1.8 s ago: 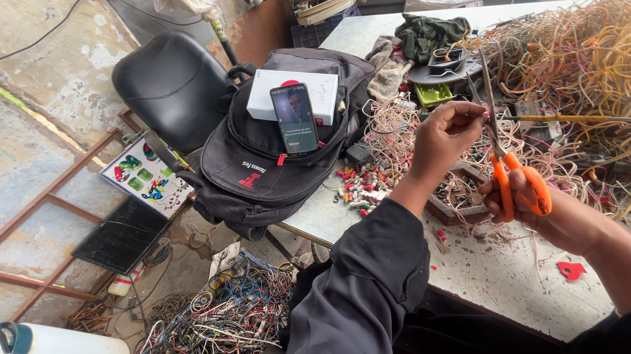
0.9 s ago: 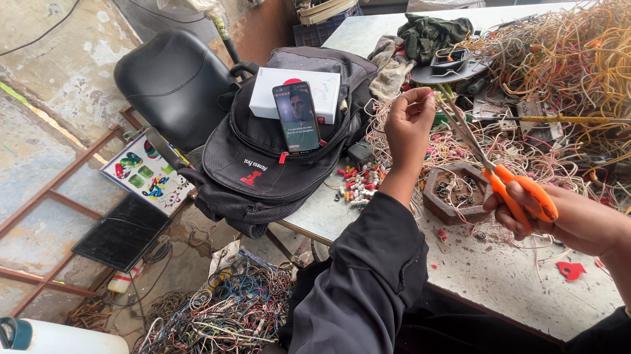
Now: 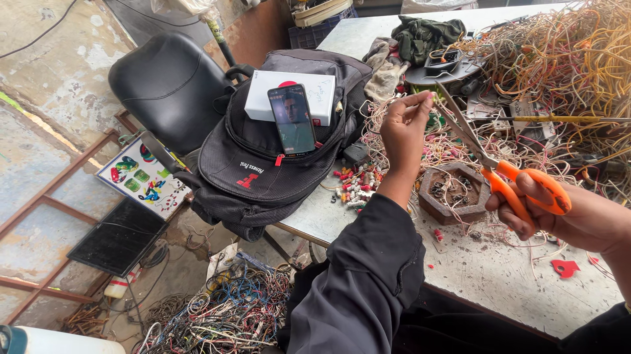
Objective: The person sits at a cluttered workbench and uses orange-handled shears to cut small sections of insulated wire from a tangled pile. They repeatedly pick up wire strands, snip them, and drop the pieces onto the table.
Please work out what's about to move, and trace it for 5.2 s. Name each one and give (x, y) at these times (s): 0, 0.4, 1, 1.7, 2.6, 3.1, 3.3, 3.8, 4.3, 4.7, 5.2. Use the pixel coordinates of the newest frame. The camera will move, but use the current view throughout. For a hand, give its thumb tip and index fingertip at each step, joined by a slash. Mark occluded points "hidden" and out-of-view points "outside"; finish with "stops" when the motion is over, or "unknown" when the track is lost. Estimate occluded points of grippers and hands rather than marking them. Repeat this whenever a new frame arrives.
orange-handled shears: (484, 156) (486, 154) (498, 145) (590, 102) (539, 114) (541, 117) (540, 119) (567, 102) (541, 115) (477, 162) (498, 147)
short thin wire with pink connector: (434, 95) (442, 96) (485, 118) hidden hidden hidden hidden hidden hidden hidden hidden
pale wire strand with pink tip: hidden hidden hidden hidden hidden hidden hidden (491, 111) (471, 105) (459, 88) (507, 109)
left hand: (429, 101)/(426, 97) (436, 102)/(434, 96) (478, 122)/(480, 116) (419, 109)/(422, 99) (448, 128)/(464, 115) (499, 164)/(519, 154) (511, 167)/(516, 158) (467, 113)/(469, 105) (440, 103)/(440, 94) (418, 97)/(418, 93) (468, 116)/(472, 109)
right hand: (522, 171)/(496, 204) (523, 173)/(490, 201) (523, 164)/(496, 192) (568, 134)/(550, 140) (534, 166)/(543, 164) (543, 171)/(555, 164) (541, 171)/(555, 166) (562, 159)/(565, 153) (509, 184)/(535, 174) (499, 182)/(484, 207) (514, 171)/(490, 193)

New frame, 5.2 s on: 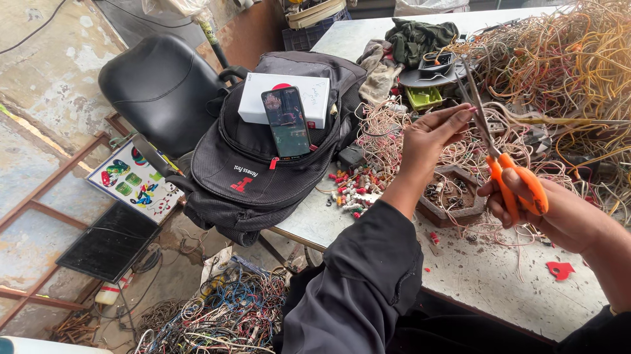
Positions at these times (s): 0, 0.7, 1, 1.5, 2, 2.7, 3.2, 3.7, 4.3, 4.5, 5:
orange-handled shears: (491, 148) (489, 149) (486, 152) (547, 112) (621, 92) (581, 121) (544, 113) (583, 166) (581, 152) (578, 147) (573, 116)
pale wire strand with pink tip: (500, 110) (497, 110) (493, 107) (401, 108) hidden hidden hidden hidden hidden hidden hidden
looped whitish wire strands: hidden hidden hidden hidden (526, 139) (523, 141) (518, 148) (493, 123) (538, 135) (532, 138) (528, 136)
left hand: (462, 117)/(466, 110) (464, 117)/(469, 112) (460, 117)/(466, 113) (400, 108)/(402, 95) (507, 156)/(507, 137) (502, 139)/(512, 144) (514, 152)/(506, 145) (481, 133)/(481, 114) (524, 166)/(530, 146) (524, 171)/(526, 154) (522, 158)/(521, 145)
right hand: (507, 171)/(484, 193) (505, 168)/(482, 191) (497, 172)/(479, 193) (551, 145)/(517, 157) (595, 124)/(565, 139) (534, 153)/(552, 143) (523, 167)/(529, 157) (544, 157)/(557, 149) (555, 149)/(559, 142) (547, 150)/(553, 137) (530, 156)/(537, 146)

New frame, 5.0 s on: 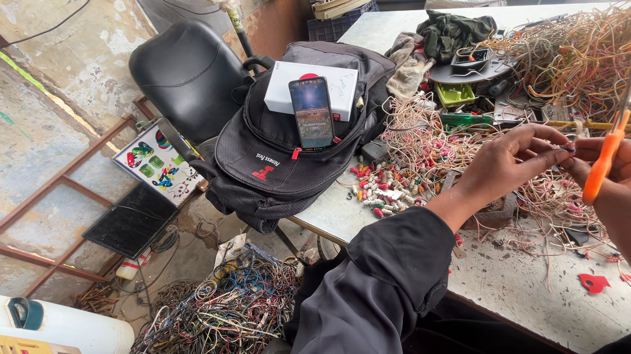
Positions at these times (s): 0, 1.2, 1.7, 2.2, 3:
orange-handled shears: (621, 118) (578, 125) (626, 124) (584, 112) (628, 108)
looped whitish wire strands: (569, 138) (571, 158) (550, 141) (505, 95) (553, 141)
left hand: (561, 161)/(560, 147) (562, 169)/(566, 154) (527, 138)/(529, 133) (464, 108)/(467, 104) (534, 157)/(536, 148)
right hand: (569, 159)/(577, 149) (580, 173)/(589, 152) (580, 162)/(598, 140) (546, 170)/(553, 152) (571, 149)/(579, 147)

